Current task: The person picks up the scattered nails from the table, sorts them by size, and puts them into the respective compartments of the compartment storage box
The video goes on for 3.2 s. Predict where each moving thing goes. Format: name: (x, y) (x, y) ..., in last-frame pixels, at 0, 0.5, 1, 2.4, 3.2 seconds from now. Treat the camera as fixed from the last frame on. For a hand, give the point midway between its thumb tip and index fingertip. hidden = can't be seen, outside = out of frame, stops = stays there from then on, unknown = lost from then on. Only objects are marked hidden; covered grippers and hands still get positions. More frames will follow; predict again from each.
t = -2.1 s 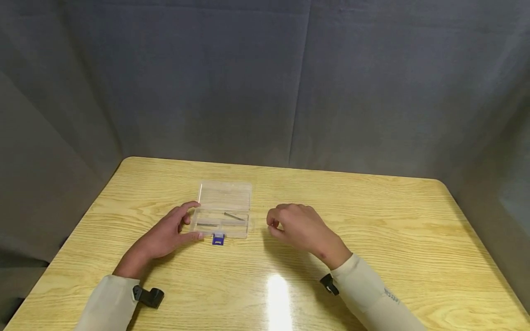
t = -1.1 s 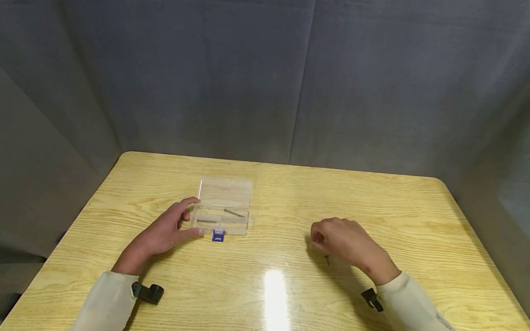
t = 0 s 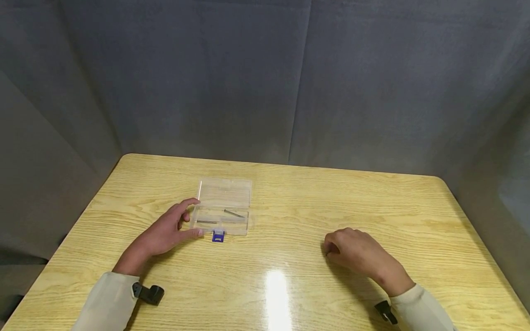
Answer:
right hand: (325, 251) (326, 249) (327, 245) (291, 230) (263, 221)

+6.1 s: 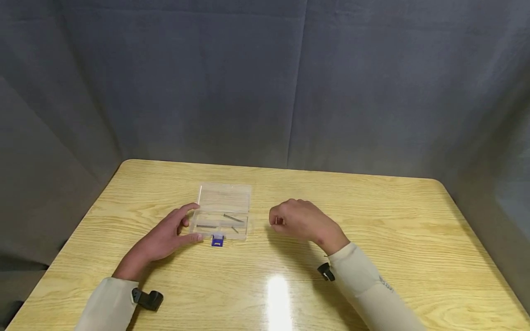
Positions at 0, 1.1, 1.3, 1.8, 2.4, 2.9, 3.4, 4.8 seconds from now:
right hand: (277, 224) (318, 250) (321, 252) (324, 252) (326, 252) (321, 247) (308, 245) (276, 232)

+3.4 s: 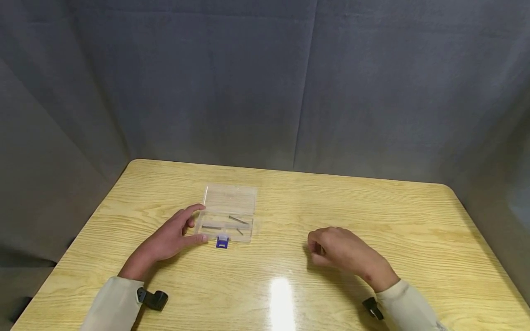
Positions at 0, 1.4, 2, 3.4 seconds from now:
right hand: (314, 249) (281, 235) (268, 230) (245, 221)

